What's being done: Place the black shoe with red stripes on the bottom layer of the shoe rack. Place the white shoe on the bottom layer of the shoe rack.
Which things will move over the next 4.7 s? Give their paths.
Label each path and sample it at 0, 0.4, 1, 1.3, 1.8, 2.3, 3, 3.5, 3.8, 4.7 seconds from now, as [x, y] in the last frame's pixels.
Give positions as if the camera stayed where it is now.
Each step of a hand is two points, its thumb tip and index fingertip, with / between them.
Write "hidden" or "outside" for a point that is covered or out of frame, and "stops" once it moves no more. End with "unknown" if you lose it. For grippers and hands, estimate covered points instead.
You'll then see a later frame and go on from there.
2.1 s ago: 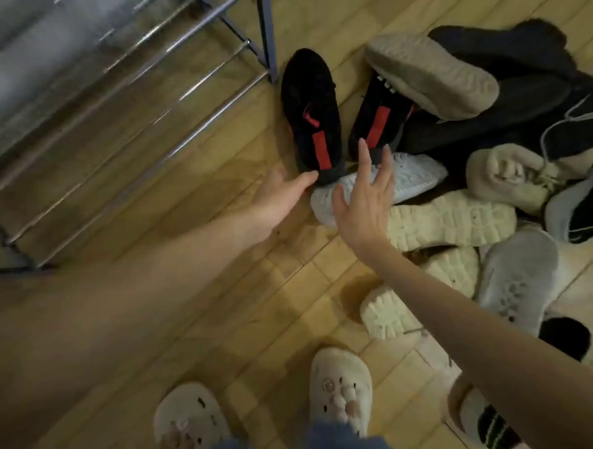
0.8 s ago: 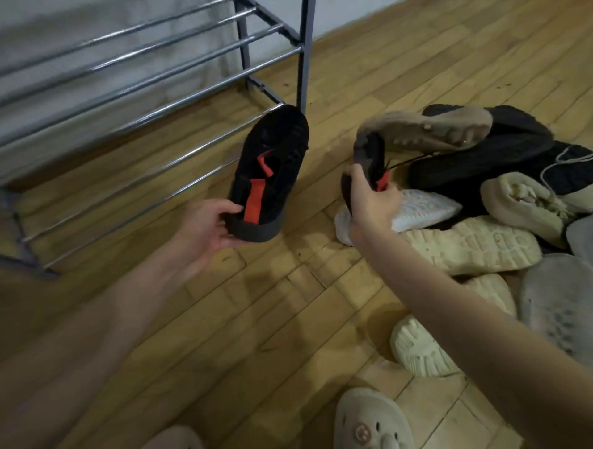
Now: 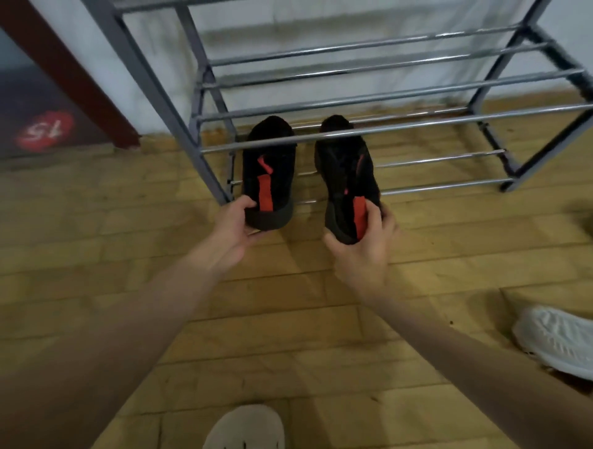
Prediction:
black shoe with red stripe: [347, 181] [323, 146] [307, 160] stops
white sneaker: [561, 341] [561, 341] [561, 341] [561, 341] outside [578, 342] outside [543, 318] [479, 293] [488, 291]
white sneaker: outside outside outside outside outside outside outside outside [585, 365] [401, 214]
left hand: [257, 206]/[260, 200] [254, 197]/[251, 193] [261, 234]/[263, 232] [345, 248]/[355, 251] [557, 385]/[589, 306] [586, 361]/[589, 325] [578, 378]/[590, 389] [528, 331]/[527, 327] [460, 298]/[469, 309] [379, 261]/[374, 255]
right hand: [324, 230]/[358, 201] [302, 195]/[334, 167] [309, 206]/[331, 175] [428, 282]/[446, 252] outside outside outside outside outside [424, 294]/[491, 305]

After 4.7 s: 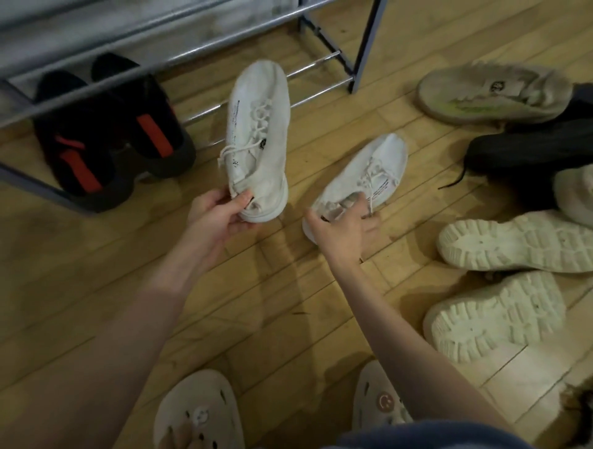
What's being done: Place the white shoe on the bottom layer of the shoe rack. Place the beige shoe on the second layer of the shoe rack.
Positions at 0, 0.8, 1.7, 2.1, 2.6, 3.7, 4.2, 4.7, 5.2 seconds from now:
white sneaker: [359, 185] [324, 43] [323, 67] stops
white sneaker: [258, 141] [232, 78] [255, 93] stops
chunky beige sneaker with gray panels: [496, 317] [496, 317] [496, 317] [496, 317] [497, 325] [371, 181] [338, 168] outside outside
chunky beige sneaker with gray panels: [514, 243] [514, 243] [514, 243] [514, 243] [514, 243] [521, 239] [468, 217] [449, 70] outside
left hand: [253, 194]/[251, 191] [251, 111]/[245, 117] [313, 179]/[316, 170] [400, 217]/[402, 212] [411, 249]/[414, 247] [331, 188]/[325, 193] [300, 167]/[293, 177] [198, 18]/[237, 37] outside
right hand: [306, 208]/[361, 195] [298, 84]/[325, 57] [380, 176]/[403, 149] [516, 259]/[563, 261] [496, 304]/[532, 334] [448, 212]/[528, 271] [508, 211]/[484, 204] [554, 122]/[488, 73] outside

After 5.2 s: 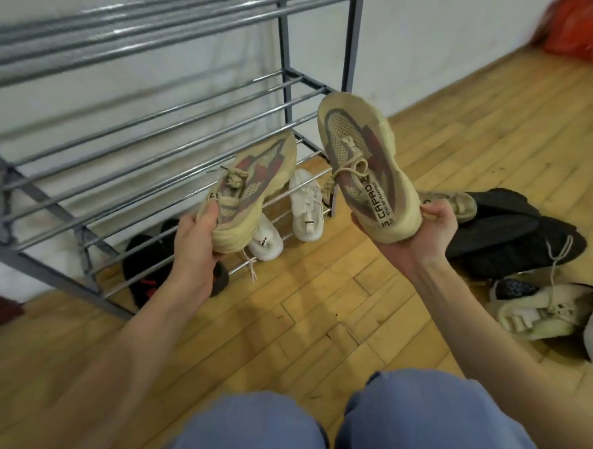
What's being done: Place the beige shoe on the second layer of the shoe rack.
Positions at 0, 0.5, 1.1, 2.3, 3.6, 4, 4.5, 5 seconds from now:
chunky beige sneaker with gray panels: [250, 190] [247, 194] [255, 166] [261, 186] stops
chunky beige sneaker with gray panels: [369, 167] [360, 194] [305, 154] [315, 173] stops
beige sneaker with lime accent: [449, 206] [449, 206] [449, 206] [420, 211] [378, 272] [389, 278] [358, 289] [289, 283]
beige sneaker with lime accent: [545, 312] [545, 312] [545, 312] [545, 312] [545, 312] [545, 312] [523, 308] [388, 264]
left hand: [217, 201]/[221, 205] [225, 211]/[224, 215] [255, 175]/[248, 185] [344, 252]/[348, 240] [370, 269]/[371, 278] [382, 295]/[379, 289] [345, 310]/[345, 299] [273, 323]/[271, 303]
right hand: [416, 202]/[385, 179] [400, 213]/[363, 202] [330, 153]/[306, 152] [434, 231]/[445, 204] [395, 300]/[398, 296] [471, 317]/[499, 339] [505, 318]/[502, 325] [366, 320]/[375, 313]

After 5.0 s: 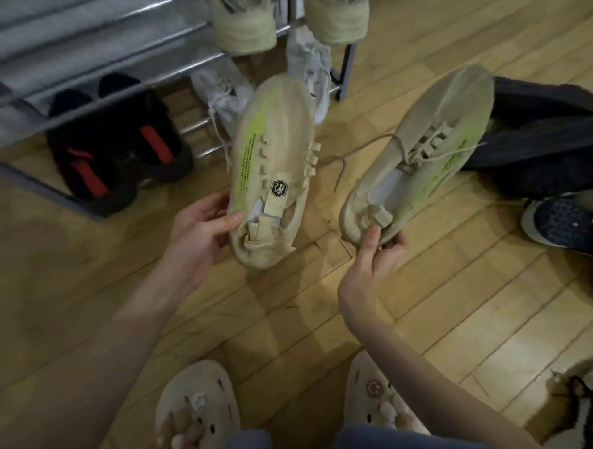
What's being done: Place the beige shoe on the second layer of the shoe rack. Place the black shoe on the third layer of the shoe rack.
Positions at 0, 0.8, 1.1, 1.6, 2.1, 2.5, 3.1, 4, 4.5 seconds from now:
beige sneaker with lime accent: [273, 171] [47, 104] [7, 51] [32, 72] [32, 72] hidden hidden hidden hidden
beige sneaker with lime accent: [419, 156] [184, 81] [141, 18] [140, 35] [140, 35] hidden hidden hidden hidden
black sneaker with orange marks: [533, 144] [533, 144] [533, 144] [533, 144] [533, 144] [533, 144] [499, 145] [409, 221] [440, 233]
left hand: [245, 219]/[246, 194] [33, 127]/[46, 120] outside [24, 121]/[33, 117] [261, 170]/[260, 166] [379, 162]/[381, 155] [360, 184]/[362, 175] [373, 215]/[377, 211] [396, 251]/[395, 250]
right hand: [373, 227]/[385, 222] [229, 141]/[228, 133] [157, 43]/[168, 63] [185, 100]/[194, 70] [341, 218]/[346, 191] [476, 201]/[491, 163] [504, 153]/[500, 119] [423, 200]/[412, 183] [513, 300]/[530, 278]

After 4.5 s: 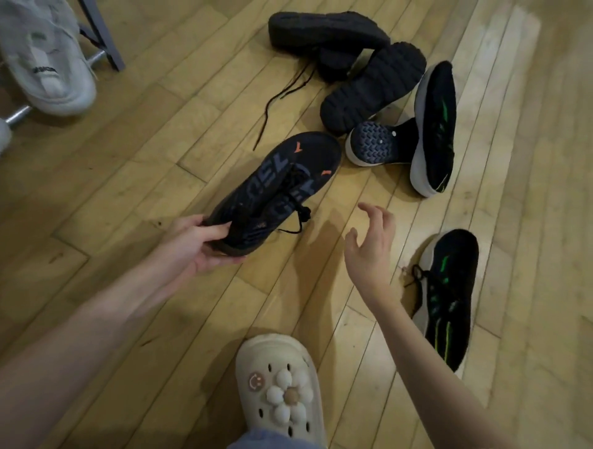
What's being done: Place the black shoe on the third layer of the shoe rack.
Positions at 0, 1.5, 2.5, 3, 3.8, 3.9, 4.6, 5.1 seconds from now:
black sneaker with orange marks: [273, 193] [234, 168] [199, 148] [192, 117] [181, 112] [176, 114] [154, 132] [159, 134]
black sneaker with orange marks: [327, 32] [327, 32] [327, 32] [327, 32] [330, 30] [320, 21] [235, 77] [255, 64]
black sneaker with gray pattern: [373, 87] [372, 84] [303, 137] [272, 139] stops
left hand: [233, 231]/[238, 227] [204, 211]/[209, 203] [172, 199]/[179, 189] [168, 169]/[175, 161] [158, 154]/[162, 146] [153, 155]/[158, 146] [147, 168]/[148, 161] [152, 185]/[152, 173]
right hand: [353, 229]/[359, 203] [330, 122]/[366, 104] [330, 177]/[300, 157] [296, 135]/[314, 127] [294, 37]/[290, 9] [288, 26]/outside [284, 67]/[285, 88] [284, 106]/[297, 106]

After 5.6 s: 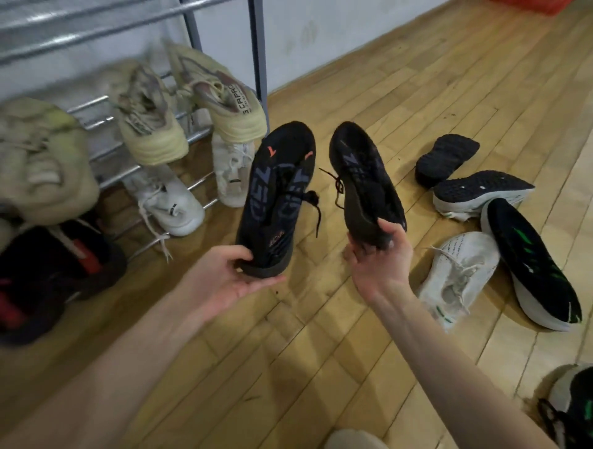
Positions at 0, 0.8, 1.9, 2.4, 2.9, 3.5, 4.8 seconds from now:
black sneaker with orange marks: [276, 197] [30, 40] outside outside outside outside outside
black sneaker with orange marks: [367, 183] [312, 53] outside outside outside stops
left hand: [259, 259]/[270, 236] [35, 147]/[78, 107] outside outside outside/[94, 25] outside/[83, 9] [258, 115]/[260, 113]
right hand: [373, 223]/[364, 215] [306, 164]/[310, 150] outside outside [177, 46]/[184, 56] outside [363, 189]/[369, 171]

